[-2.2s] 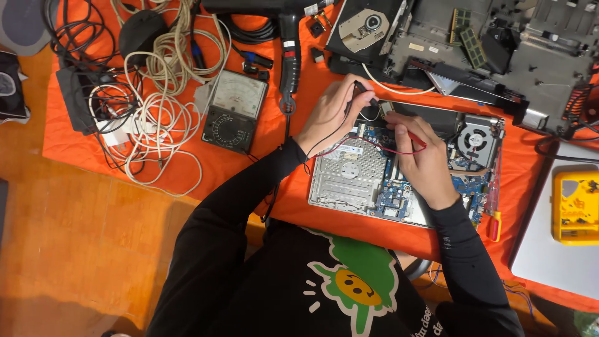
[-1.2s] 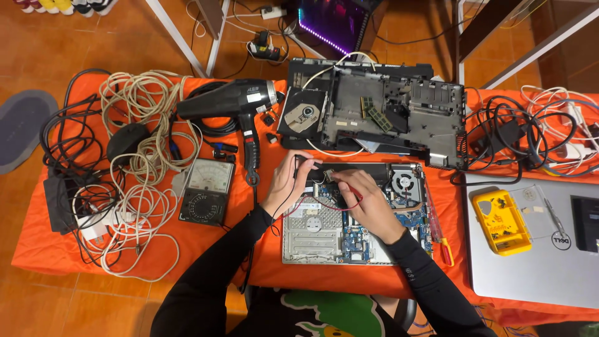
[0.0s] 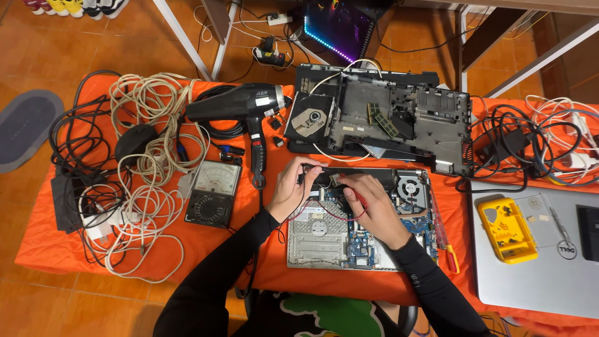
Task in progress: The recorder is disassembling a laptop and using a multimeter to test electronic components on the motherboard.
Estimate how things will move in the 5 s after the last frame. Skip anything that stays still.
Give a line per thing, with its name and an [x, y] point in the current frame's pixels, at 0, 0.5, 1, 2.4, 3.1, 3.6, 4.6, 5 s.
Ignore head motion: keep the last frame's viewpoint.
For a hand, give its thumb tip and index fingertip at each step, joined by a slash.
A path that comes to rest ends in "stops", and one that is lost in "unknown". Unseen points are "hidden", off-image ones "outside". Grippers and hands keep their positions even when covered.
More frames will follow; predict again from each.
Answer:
red multimeter probe: [358, 196] [356, 197] [354, 197] [354, 204] [304, 191] [142, 159] [169, 178] [169, 178]
black multimeter probe: [305, 170] [305, 169] [306, 169] [326, 193] [297, 201] [139, 164] hidden hidden
opened laptop with exposed blue motherboard: [359, 219] [359, 219] [359, 219] [359, 219] [359, 219] [359, 219] [359, 219] [348, 213]
left hand: [319, 169]/[315, 164] [319, 168]/[316, 164] [319, 167]/[314, 163] [333, 198]/[339, 193] [304, 202]/[307, 201] [127, 163]/[124, 160] [252, 195]/[254, 177] [321, 214]/[327, 179]
right hand: [345, 193]/[341, 180] [344, 193]/[341, 180] [343, 194]/[340, 182] [352, 200]/[345, 171] [340, 214]/[342, 192] [375, 175]/[371, 165] [429, 185]/[431, 176] [415, 205]/[409, 180]

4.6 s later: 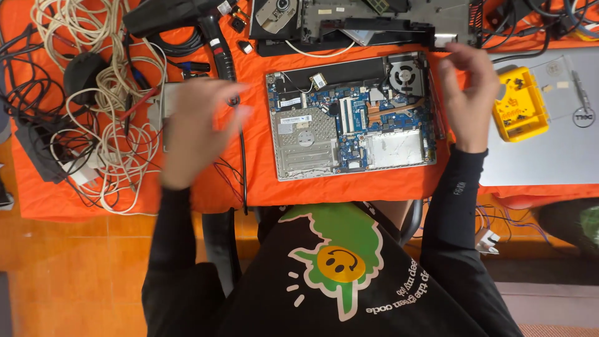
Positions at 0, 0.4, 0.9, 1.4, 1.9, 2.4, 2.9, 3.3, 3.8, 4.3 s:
opened laptop with exposed blue motherboard: [351, 116] [355, 118] [364, 125] [358, 134] [358, 138] [357, 136] [353, 137] [353, 134] [353, 131] [353, 126]
left hand: [244, 113]/[241, 92] [325, 124]/[327, 83] [330, 118]/[330, 100] [325, 123]/[325, 107] [323, 126]/[325, 112] [325, 122]/[326, 109] [321, 122]/[321, 110] [325, 113]/[322, 97] [324, 87]/[321, 83] [325, 88]/[321, 83]
right hand: [447, 66]/[449, 54] [429, 95]/[422, 65] [440, 87]/[431, 61] [442, 92]/[434, 74] [444, 95]/[436, 83] [440, 93]/[432, 81] [434, 95]/[425, 81] [423, 80]/[415, 67] [385, 81]/[374, 71] [380, 85]/[371, 74]

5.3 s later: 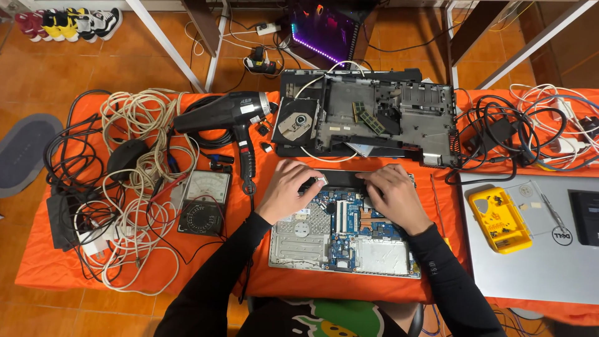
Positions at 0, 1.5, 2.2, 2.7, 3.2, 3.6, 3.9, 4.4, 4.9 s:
left hand: [322, 184]/[319, 179] [321, 186]/[318, 180] [318, 208]/[319, 177] [315, 207]/[317, 181] [316, 209]/[316, 182] [316, 204]/[317, 181] [316, 204]/[316, 181] [314, 205]/[316, 181] [310, 194]/[315, 180]

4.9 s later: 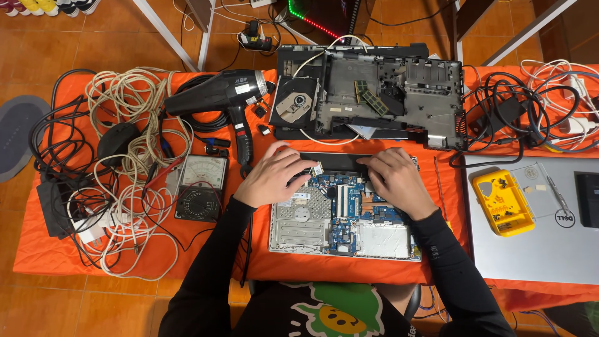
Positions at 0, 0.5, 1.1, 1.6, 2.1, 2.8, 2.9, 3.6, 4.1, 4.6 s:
small silver wireless card: [317, 169] [316, 162] [312, 151] [314, 148] [319, 155] [324, 168] stops
left hand: [309, 179]/[314, 164] [310, 175]/[311, 159] [299, 168]/[317, 156] [308, 165]/[312, 137] [309, 165]/[314, 141] [314, 175]/[321, 152] [313, 174]/[322, 151] [314, 173]/[324, 167] [312, 172]/[324, 161] [313, 170]/[325, 160]

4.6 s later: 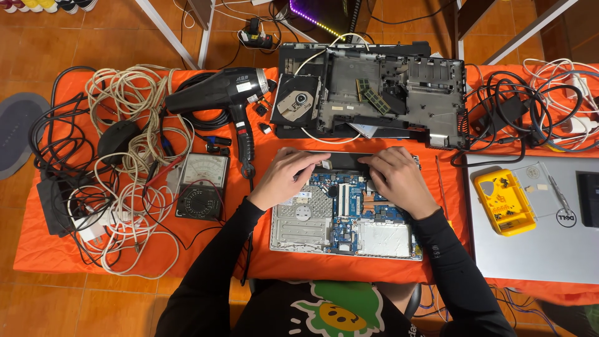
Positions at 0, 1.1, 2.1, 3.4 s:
left hand: [314, 168]/[327, 158] [311, 179]/[322, 165] [316, 190]/[312, 177] [317, 189]/[310, 175]

